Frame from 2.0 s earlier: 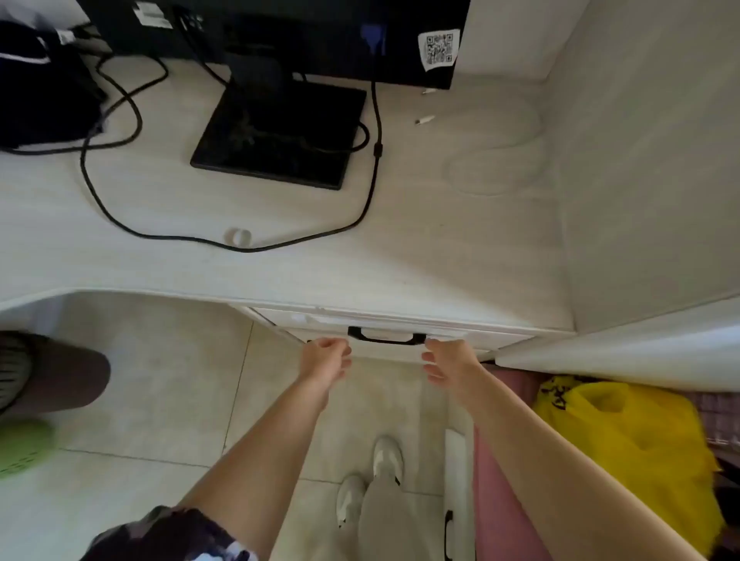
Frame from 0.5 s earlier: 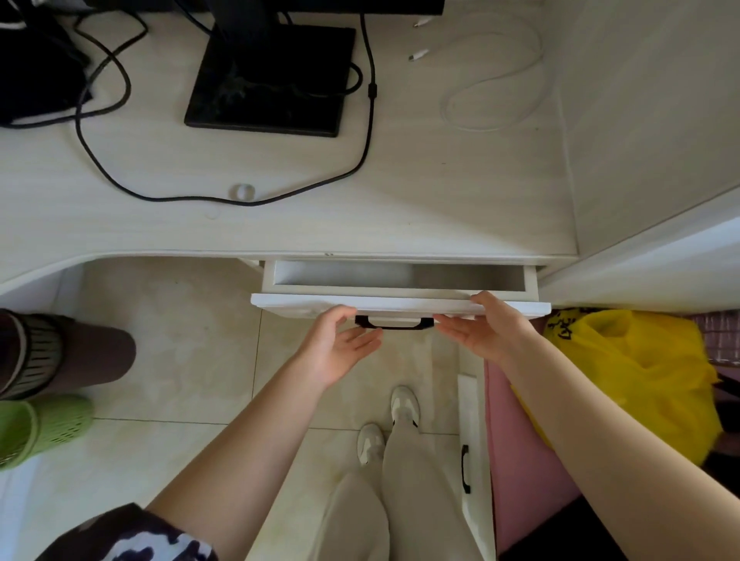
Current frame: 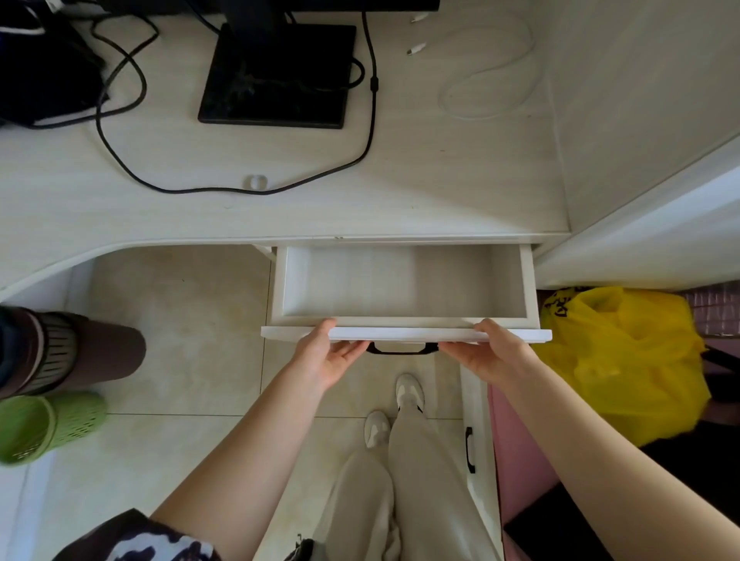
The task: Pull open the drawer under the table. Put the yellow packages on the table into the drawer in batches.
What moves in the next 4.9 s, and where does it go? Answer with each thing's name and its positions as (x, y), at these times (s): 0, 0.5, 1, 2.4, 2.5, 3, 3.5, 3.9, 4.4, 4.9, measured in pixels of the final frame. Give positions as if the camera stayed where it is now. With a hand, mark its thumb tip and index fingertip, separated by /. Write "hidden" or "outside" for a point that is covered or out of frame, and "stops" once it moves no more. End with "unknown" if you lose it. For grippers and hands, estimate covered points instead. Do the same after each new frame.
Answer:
white drawer with black handle: (405, 295) (406, 323) (404, 329) (327, 347) (327, 347) hidden hidden hidden hidden hidden
left hand: (345, 320)/(345, 325) (344, 378)/(342, 379) (338, 393)/(341, 391) outside/(8, 543) outside outside outside outside outside outside
right hand: (465, 329)/(465, 327) (467, 384)/(468, 381) (484, 405)/(476, 404) (113, 430)/(122, 387) (70, 418)/(82, 378) outside outside outside outside outside

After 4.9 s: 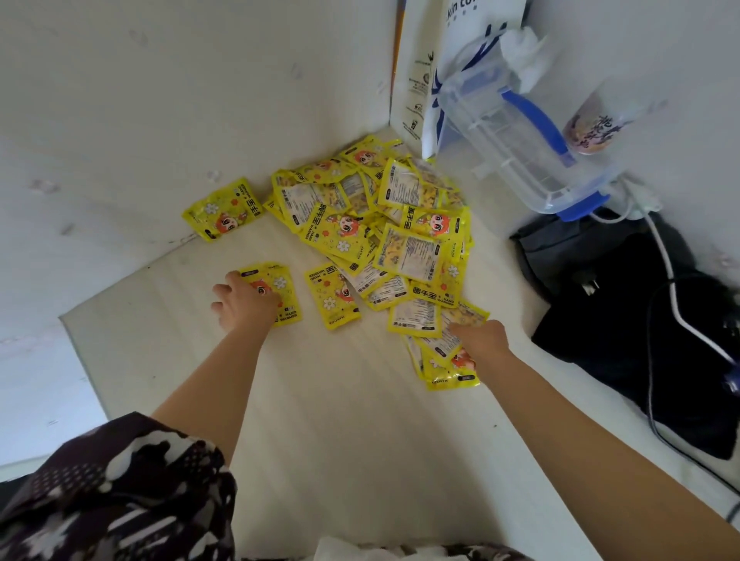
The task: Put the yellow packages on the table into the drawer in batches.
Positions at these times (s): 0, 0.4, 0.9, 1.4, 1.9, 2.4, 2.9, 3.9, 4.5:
bunch of yellow packets, cartoon side up: (269, 294) (274, 305) (318, 286) (332, 298) (325, 306) (310, 307) (339, 253) (319, 262) (297, 323)
bunch of yellow packets, label side up: (454, 332) (467, 337) (465, 360) (453, 350) (458, 356) (478, 343) (435, 265) (433, 263) (451, 323)
left hand: (272, 298)/(236, 280) (288, 311)/(241, 286) (329, 288)/(316, 276) (335, 291)/(324, 289) (328, 305)/(319, 299) (315, 304)/(296, 299) (348, 249)/(337, 242) (327, 255)/(319, 252) (305, 317)/(296, 313)
right hand: (444, 327)/(464, 334) (472, 332)/(470, 328) (467, 361)/(466, 355) (447, 345)/(466, 339) (453, 347)/(477, 340) (474, 336)/(481, 327) (434, 267)/(452, 263) (431, 256)/(436, 243) (453, 317)/(455, 305)

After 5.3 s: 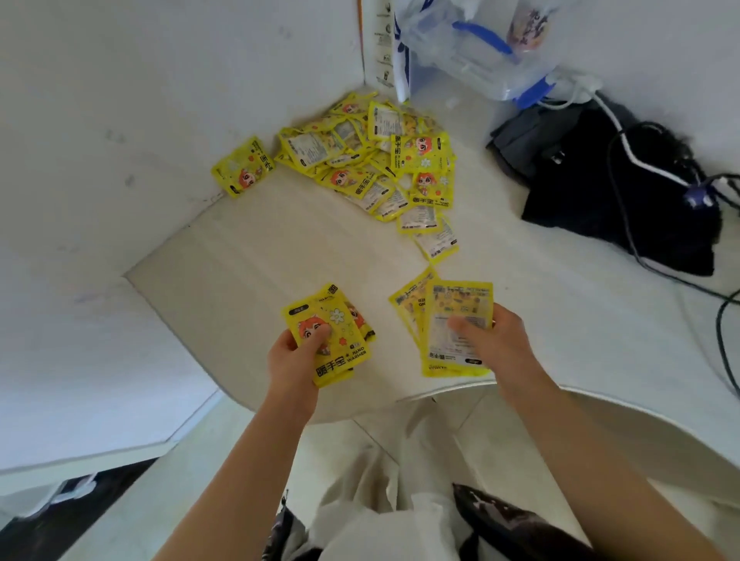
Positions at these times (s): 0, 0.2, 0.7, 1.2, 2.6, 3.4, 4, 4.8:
bunch of yellow packets, cartoon side up: (328, 335) (331, 366) (429, 456) outside outside outside outside outside
bunch of yellow packets, label side up: (453, 327) (459, 382) (573, 535) outside outside outside outside outside
left hand: (331, 331)/(325, 325) (334, 364)/(328, 355) (437, 455)/(423, 445) outside outside outside outside outside
right hand: (449, 321)/(452, 308) (458, 374)/(464, 363) (578, 529)/(589, 523) outside outside outside outside outside

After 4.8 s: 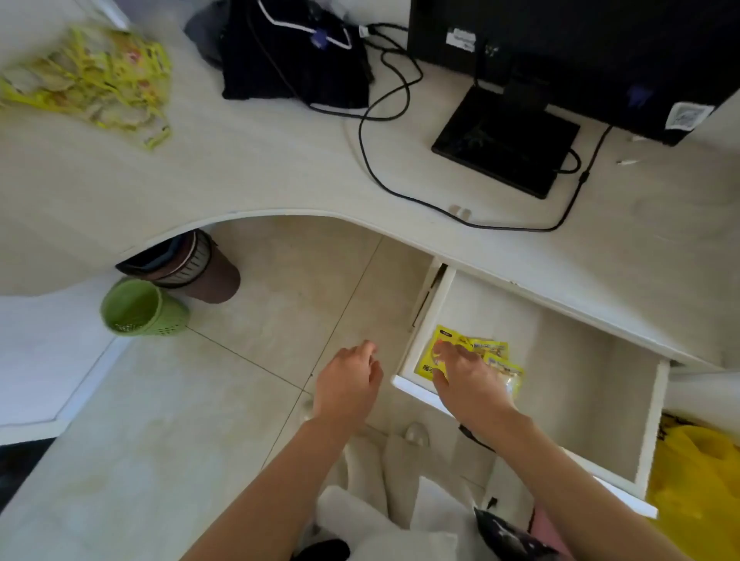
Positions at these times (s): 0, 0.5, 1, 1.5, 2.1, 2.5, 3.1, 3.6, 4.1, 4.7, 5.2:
fanned bunch of yellow packets: hidden outside outside outside outside outside outside (1, 125) (21, 120) (75, 103) (82, 101)
bunch of yellow packets, cartoon side up: hidden (71, 99) (71, 99) (71, 99) (71, 99) (71, 99) (71, 100) (89, 110) (99, 89) (128, 63) (126, 66)
left hand: (375, 356)/(376, 345) (175, 341)/(182, 328) (57, 287)/(61, 278) (27, 185)/(33, 180) outside outside outside (2, 134)/(2, 140) (25, 137)/(17, 135) (81, 125)/(75, 120) (90, 109)/(80, 116)
right hand: (438, 365)/(435, 346) (251, 322)/(256, 310) (131, 247)/(140, 239) (86, 143)/(91, 138) (74, 90)/(88, 90) (53, 85)/(70, 82) (64, 104)/(70, 74) (86, 114)/(90, 89) (89, 88)/(101, 74) (121, 58)/(132, 54) (121, 57)/(122, 43)

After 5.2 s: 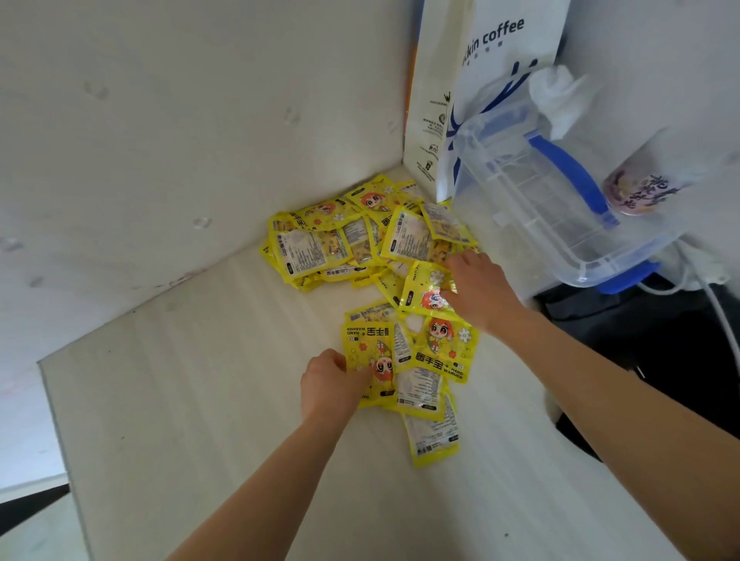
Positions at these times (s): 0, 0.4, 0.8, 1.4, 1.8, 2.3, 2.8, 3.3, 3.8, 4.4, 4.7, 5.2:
fanned bunch of yellow packets: (370, 361) (379, 365) (373, 365) (367, 346) (377, 342) (380, 343) (365, 352) (330, 433) outside outside outside outside
bunch of yellow packets, cartoon side up: (435, 291) (434, 305) (432, 307) (452, 320) (465, 352) (458, 353) (469, 372) (464, 454) outside outside outside outside
left hand: (371, 365)/(354, 371) (372, 367)/(355, 365) (367, 370)/(347, 361) (362, 356)/(356, 346) (368, 350)/(364, 335) (376, 352)/(367, 339) (370, 363)/(360, 354) (328, 445)/(327, 422) outside/(261, 549) outside outside outside
right hand: (440, 291)/(447, 262) (442, 307)/(446, 278) (443, 308)/(442, 279) (448, 313)/(463, 292) (465, 346)/(470, 347) (459, 346)/(464, 345) (469, 367)/(475, 365) (467, 460)/(466, 437) outside outside outside outside

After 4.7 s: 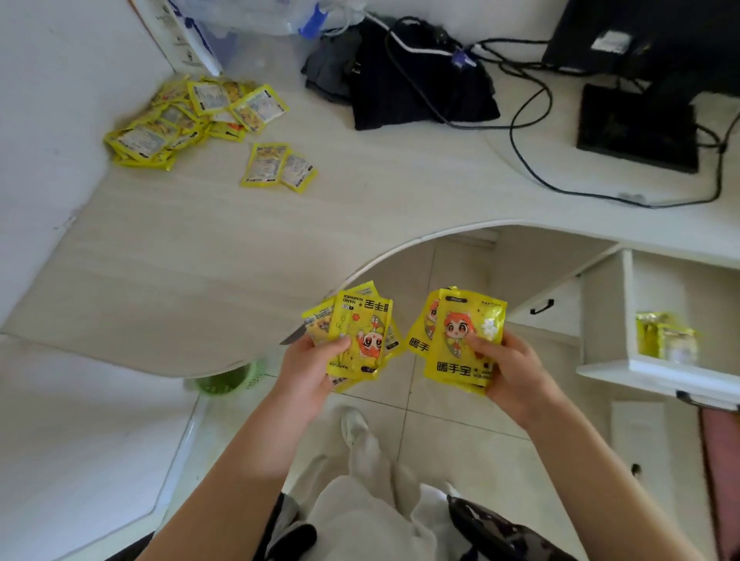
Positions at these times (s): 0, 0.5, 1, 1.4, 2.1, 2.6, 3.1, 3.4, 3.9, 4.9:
fanned bunch of yellow packets: (355, 335) (540, 415) (651, 413) (694, 347) (736, 336) (716, 342) (699, 353) (709, 351) (701, 349) (701, 349)
bunch of yellow packets, cartoon side up: (461, 338) (649, 448) outside outside outside outside outside outside stops
left hand: (351, 344)/(351, 329) (546, 430)/(536, 408) (665, 428)/(643, 407) (706, 356)/(685, 343) outside/(721, 340) (736, 336)/(680, 328) (710, 350)/(669, 338) (701, 351)/(687, 343) (729, 349)/(701, 331) (539, 431)/(519, 409)
right hand: (464, 342)/(456, 329) (665, 458)/(643, 438) outside outside outside outside outside outside outside (605, 394)/(580, 371)

